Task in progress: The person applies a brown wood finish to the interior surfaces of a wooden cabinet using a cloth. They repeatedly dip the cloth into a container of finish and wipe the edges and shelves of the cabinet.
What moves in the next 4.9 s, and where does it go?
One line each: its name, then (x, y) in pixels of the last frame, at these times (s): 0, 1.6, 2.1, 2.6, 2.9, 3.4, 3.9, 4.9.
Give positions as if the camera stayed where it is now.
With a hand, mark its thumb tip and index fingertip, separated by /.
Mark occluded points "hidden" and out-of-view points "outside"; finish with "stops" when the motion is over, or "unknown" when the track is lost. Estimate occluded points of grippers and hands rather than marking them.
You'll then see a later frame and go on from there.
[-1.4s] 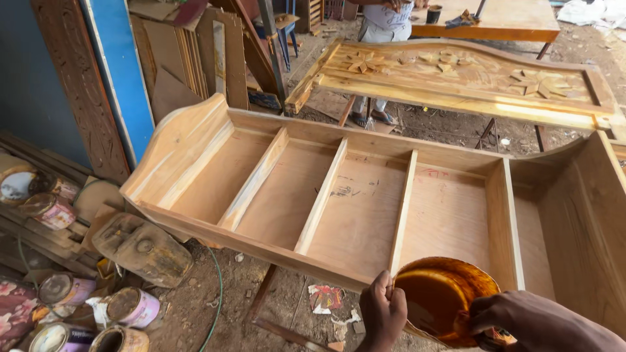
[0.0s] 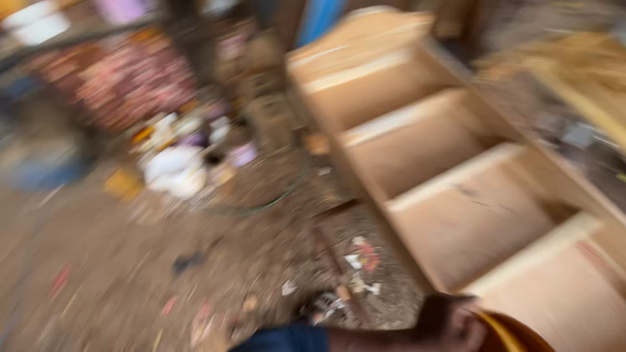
orange-stained finish container: (511, 334) hidden hidden hidden outside outside outside outside

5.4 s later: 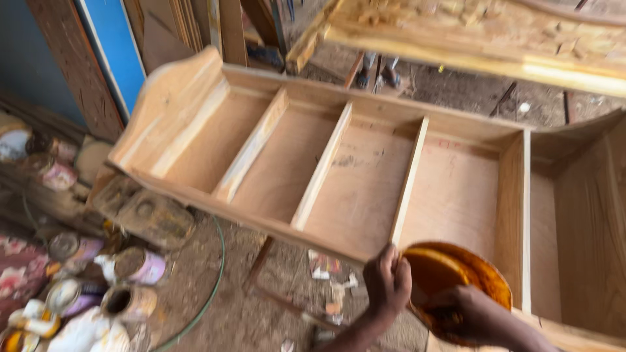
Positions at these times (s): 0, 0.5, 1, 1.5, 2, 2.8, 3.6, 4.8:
orange-stained finish container: (456, 289) (450, 296) (453, 296) (449, 292) (448, 294) (447, 296) (426, 280) (322, 249)
stained crumpled cloth: (442, 317) (440, 299) (431, 305) (451, 294) (455, 305) (475, 303) outside (420, 311)
left hand: (401, 260)/(393, 269) (399, 265)/(390, 275) (404, 266)/(392, 277) (404, 265)/(393, 276) (400, 265)/(388, 278) (396, 266)/(384, 278) (374, 256)/(365, 261) (285, 232)/(274, 234)
right hand: (438, 331)/(417, 305) (443, 296)/(436, 283) (436, 299)/(439, 298) (442, 302)/(440, 280) (453, 317)/(455, 292) (481, 316)/(480, 294) outside (424, 309)/(433, 311)

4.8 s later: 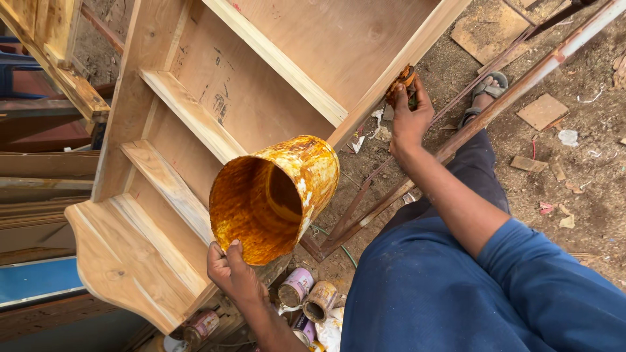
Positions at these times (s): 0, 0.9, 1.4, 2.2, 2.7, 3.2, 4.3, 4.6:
orange-stained finish container: (274, 198) (273, 200) (273, 201) (272, 207) (270, 206) (270, 209) stops
stained crumpled cloth: (403, 87) (393, 89) (447, 28) outside (479, 5) outside (472, 13) (476, 18)
left hand: (235, 242)/(230, 259) (237, 242)/(232, 260) (236, 245)/(235, 249) (236, 248)/(235, 249) (234, 248)/(218, 242) (235, 250)/(221, 246) (233, 252)/(217, 248) (233, 250)/(220, 244)
right hand: (402, 83)/(411, 69) (393, 87)/(395, 76) unknown

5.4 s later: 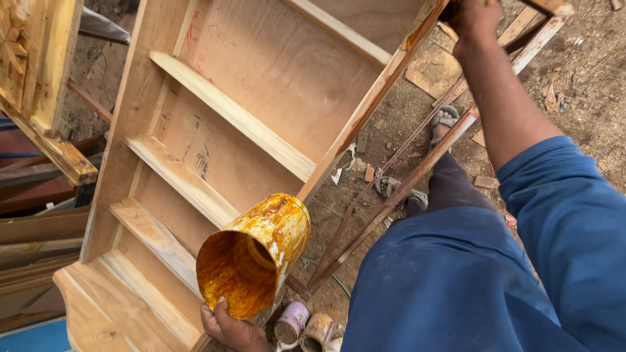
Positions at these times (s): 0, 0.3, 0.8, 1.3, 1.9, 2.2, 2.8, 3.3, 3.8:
orange-stained finish container: (252, 256) (251, 254) (252, 255) (253, 251) (255, 250) (255, 250) (254, 248) (252, 244) (247, 241)
stained crumpled cloth: (454, 12) (375, 126) (444, 20) (393, 96) outside outside outside (377, 88) (363, 97)
left hand: (222, 301)/(206, 300) (221, 300)/(204, 297) (224, 302)/(206, 299) (223, 296)/(208, 297) (227, 290)/(223, 307) (227, 288)/(222, 307) (227, 287)/(222, 307) (227, 284)/(223, 304) (226, 280)/(225, 300)
right hand: (459, 4)/(456, 5) (376, 115)/(374, 108) (444, 22)/(443, 12) (395, 91)/(393, 87) outside outside outside (385, 88)/(386, 77) (362, 95)/(363, 99)

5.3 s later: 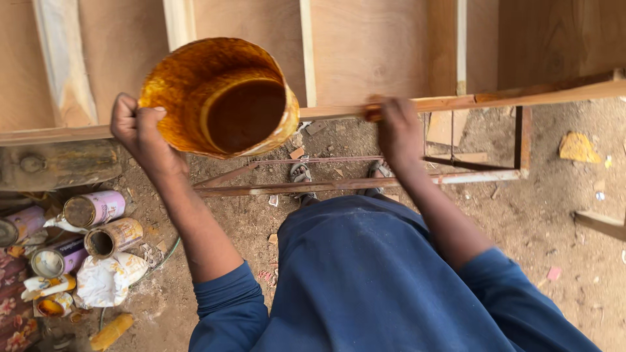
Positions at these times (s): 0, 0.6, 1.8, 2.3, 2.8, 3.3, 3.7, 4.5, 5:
orange-stained finish container: (218, 99) (223, 97) hidden hidden (228, 99) (233, 106) (243, 97) (239, 95) (241, 92)
stained crumpled cloth: (375, 109) (324, 115) (446, 100) (443, 103) outside (527, 96) (397, 124) (358, 144) (332, 143)
right hand: (388, 111)/(383, 106) (351, 117)/(341, 112) (452, 109)/(465, 98) (448, 111)/(464, 96) outside outside (407, 125)/(399, 116) (378, 142)/(358, 118) (343, 142)/(333, 125)

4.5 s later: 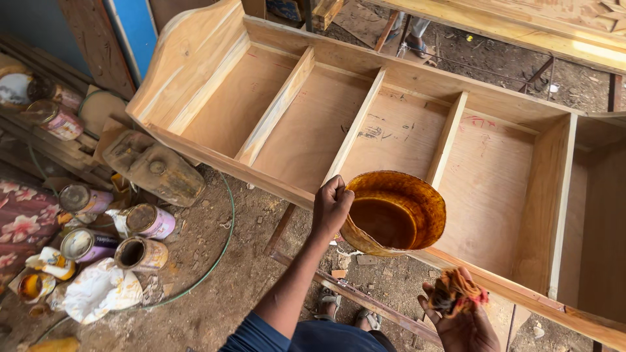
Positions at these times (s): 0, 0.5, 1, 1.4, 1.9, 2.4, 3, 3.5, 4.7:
orange-stained finish container: (391, 213) (387, 211) (384, 216) (395, 215) (389, 213) (387, 215) (388, 217) (389, 216) (350, 198)
stained crumpled cloth: (454, 292) (423, 281) (447, 284) (483, 264) (454, 251) (377, 219) (382, 222) (387, 223) (445, 267)
left hand: (349, 190)/(338, 199) (342, 189)/(332, 196) (339, 198)/(331, 205) (351, 196)/(344, 206) (358, 196)/(347, 208) (353, 200)/(337, 210) (353, 200)/(337, 212) (352, 201)/(338, 209) (306, 179)/(294, 183)
right hand: (476, 299)/(459, 272) (436, 285)/(427, 267) (451, 291)/(445, 279) (484, 272)/(487, 261) (450, 261)/(456, 242) (381, 221)/(370, 204) (386, 230)/(385, 231) (388, 227)/(383, 208) (442, 275)/(459, 267)

